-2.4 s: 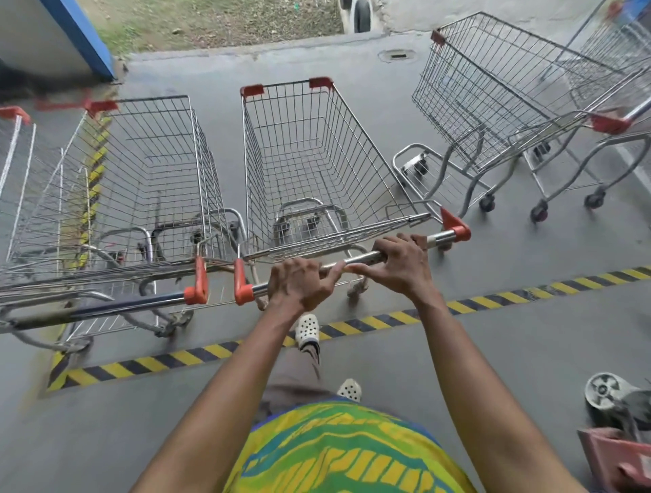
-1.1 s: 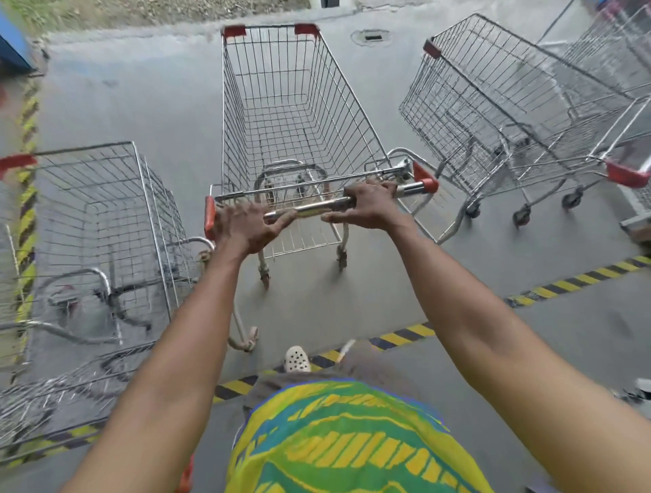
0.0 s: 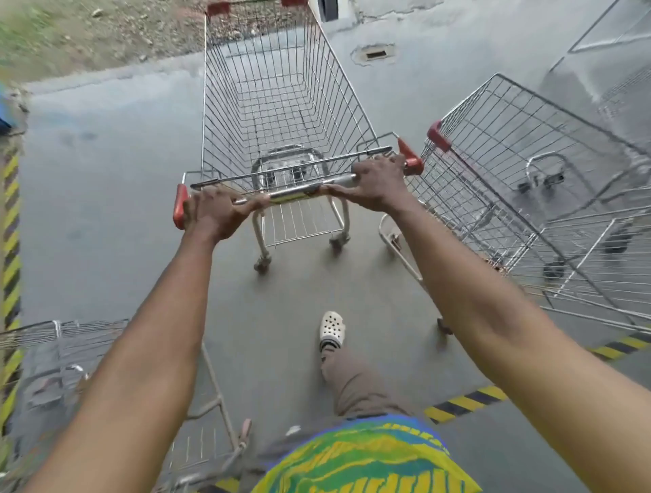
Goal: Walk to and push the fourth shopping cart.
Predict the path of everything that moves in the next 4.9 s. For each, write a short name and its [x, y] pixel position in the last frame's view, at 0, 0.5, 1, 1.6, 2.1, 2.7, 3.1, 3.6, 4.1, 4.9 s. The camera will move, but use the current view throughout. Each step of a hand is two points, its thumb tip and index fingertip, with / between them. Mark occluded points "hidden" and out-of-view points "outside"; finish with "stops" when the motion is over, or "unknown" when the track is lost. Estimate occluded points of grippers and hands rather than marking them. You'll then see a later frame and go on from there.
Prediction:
wire shopping cart with two red front corners: [280, 117] [274, 184] [236, 264] [259, 318] [267, 346] [256, 362] [260, 364] [262, 362] [268, 361] [259, 368]
left hand: [270, 194]/[238, 215] [253, 363]/[218, 371] outside outside outside outside outside outside outside outside
right hand: [325, 187]/[362, 190] [319, 343]/[363, 325] outside outside outside outside outside outside outside outside

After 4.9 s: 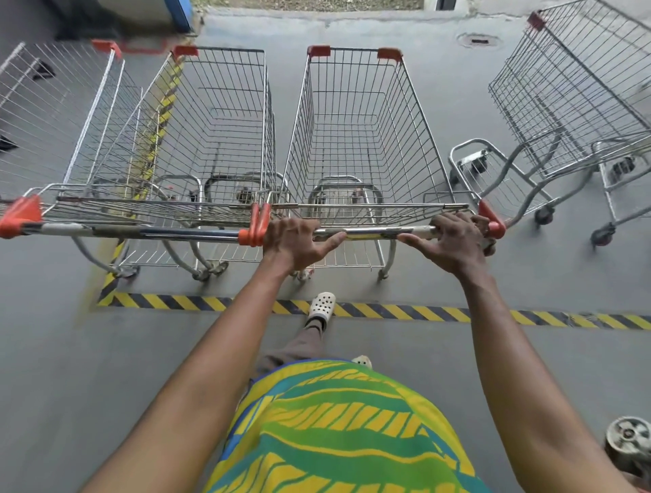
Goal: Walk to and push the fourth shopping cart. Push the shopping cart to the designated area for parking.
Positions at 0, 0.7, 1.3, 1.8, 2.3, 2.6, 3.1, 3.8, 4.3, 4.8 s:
wire shopping cart with two red front corners: [356, 152] [314, 156] stops
wire shopping cart with one red front corner: [578, 94] [578, 94] [578, 94] [578, 94] [592, 105] [573, 113] [565, 156] [530, 135] [484, 63] [460, 32]
left hand: [344, 233]/[312, 243] [467, 292]/[459, 265] [645, 253]/[635, 234] outside outside outside outside/[650, 220] [608, 203]/[592, 201] [537, 85]/[521, 89] [517, 5]/[492, 19]
right hand: [403, 234]/[430, 238] [484, 286]/[490, 279] outside outside outside outside outside outside [584, 75]/[610, 82] [543, 3]/[566, 11]

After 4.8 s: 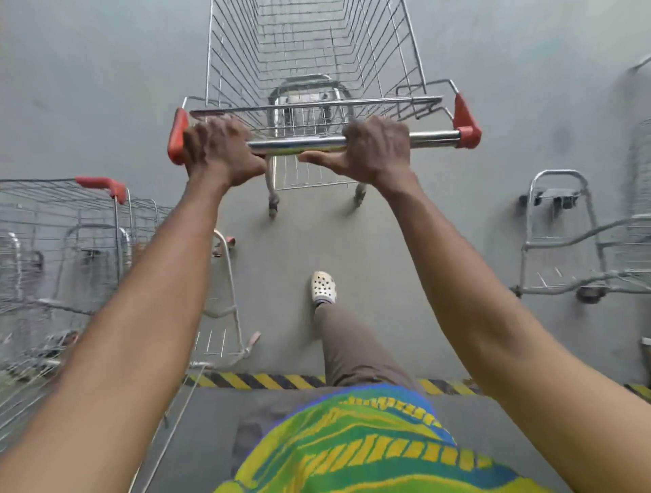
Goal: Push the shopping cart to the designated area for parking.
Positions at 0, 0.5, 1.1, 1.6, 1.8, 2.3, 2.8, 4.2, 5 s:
wire shopping cart with one red front corner: [310, 56] [341, 99] [339, 283] [331, 383] [323, 409] [301, 444] [278, 476] outside outside
left hand: [262, 151]/[246, 148] [275, 224]/[269, 219] [275, 466]/[266, 449] outside outside outside outside outside outside
right hand: [304, 154]/[362, 155] [332, 230]/[390, 230] outside/[395, 464] outside outside outside outside outside outside

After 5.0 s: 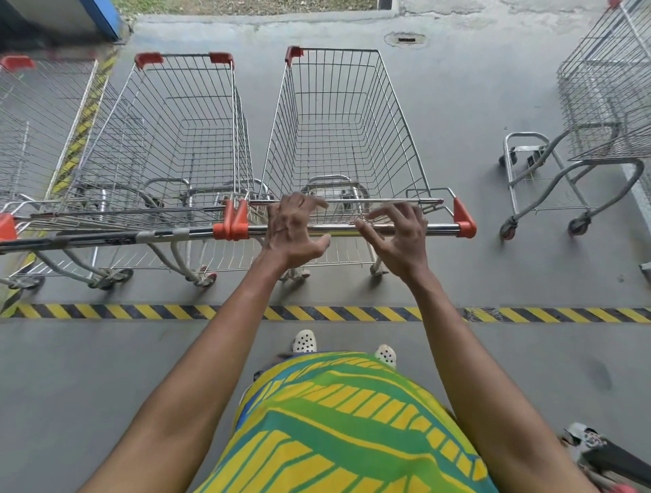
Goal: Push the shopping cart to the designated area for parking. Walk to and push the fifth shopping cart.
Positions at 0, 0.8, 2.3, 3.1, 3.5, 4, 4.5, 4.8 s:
wire shopping cart with one red front corner: [338, 147] [341, 149] [303, 164] stops
wire shopping cart with two red front corners: [610, 97] [610, 97] [610, 97] [610, 97] outside outside outside outside
left hand: [327, 236]/[323, 209] [316, 230]/[313, 228] [576, 284]/[573, 254] outside outside outside outside outside
right hand: [360, 222]/[371, 221] [395, 239]/[393, 222] [619, 306]/[634, 286] outside outside outside outside outside

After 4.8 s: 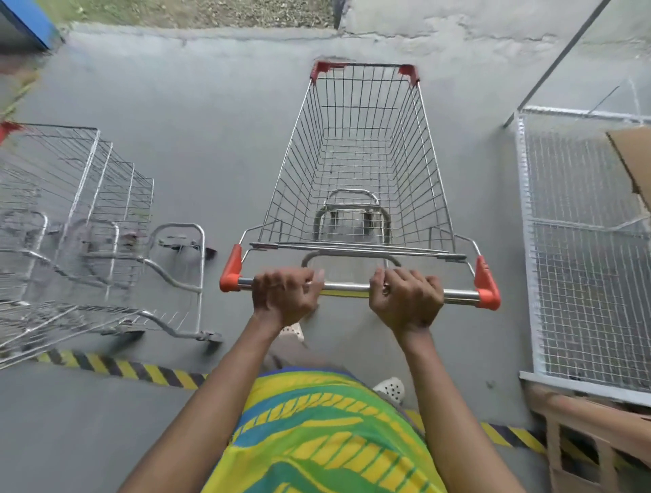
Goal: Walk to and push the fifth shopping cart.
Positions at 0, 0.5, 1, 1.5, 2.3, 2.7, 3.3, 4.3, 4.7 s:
wire shopping cart with two red front corners: [358, 183] [307, 76] outside outside [251, 17] [236, 67] [214, 168] [100, 311] [84, 335]
left hand: [319, 272]/[299, 287] [296, 150]/[276, 156] [324, 44]/[301, 61] outside/[288, 22] [235, 70]/[227, 89] [209, 124]/[199, 146] [167, 233]/[164, 250] [75, 382]/[73, 393] [61, 408]/[53, 433]
right hand: [387, 266]/[391, 285] [340, 138]/[349, 158] [359, 37]/[372, 62] [340, 2]/[351, 18] [276, 75]/[294, 98] [266, 129]/[277, 153] [237, 239]/[255, 262] [153, 391]/[182, 399] [145, 414]/[176, 421]

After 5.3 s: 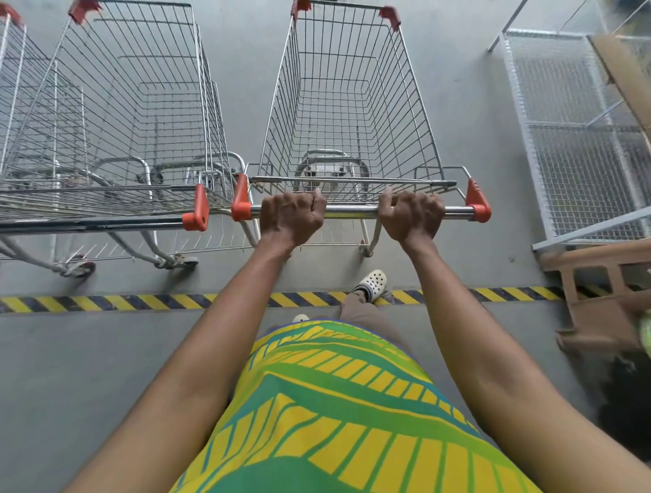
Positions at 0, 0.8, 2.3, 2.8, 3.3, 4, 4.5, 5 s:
wire shopping cart with two red front corners: [344, 117] [341, 122] [343, 126] [342, 129] [337, 127] [328, 110] [328, 107] [338, 118]
left hand: [316, 190]/[301, 218] [316, 198]/[303, 227] [205, 211]/[238, 194] [197, 225]/[228, 200] [197, 220]/[223, 199] [199, 225]/[232, 196] [200, 222]/[228, 194] [197, 219]/[221, 199]
right hand: [388, 186]/[395, 206] [389, 192]/[393, 210] [385, 196]/[392, 208] [379, 199]/[386, 214] [375, 198]/[382, 216] [375, 182]/[383, 197] [377, 177]/[381, 197] [375, 193]/[382, 211]

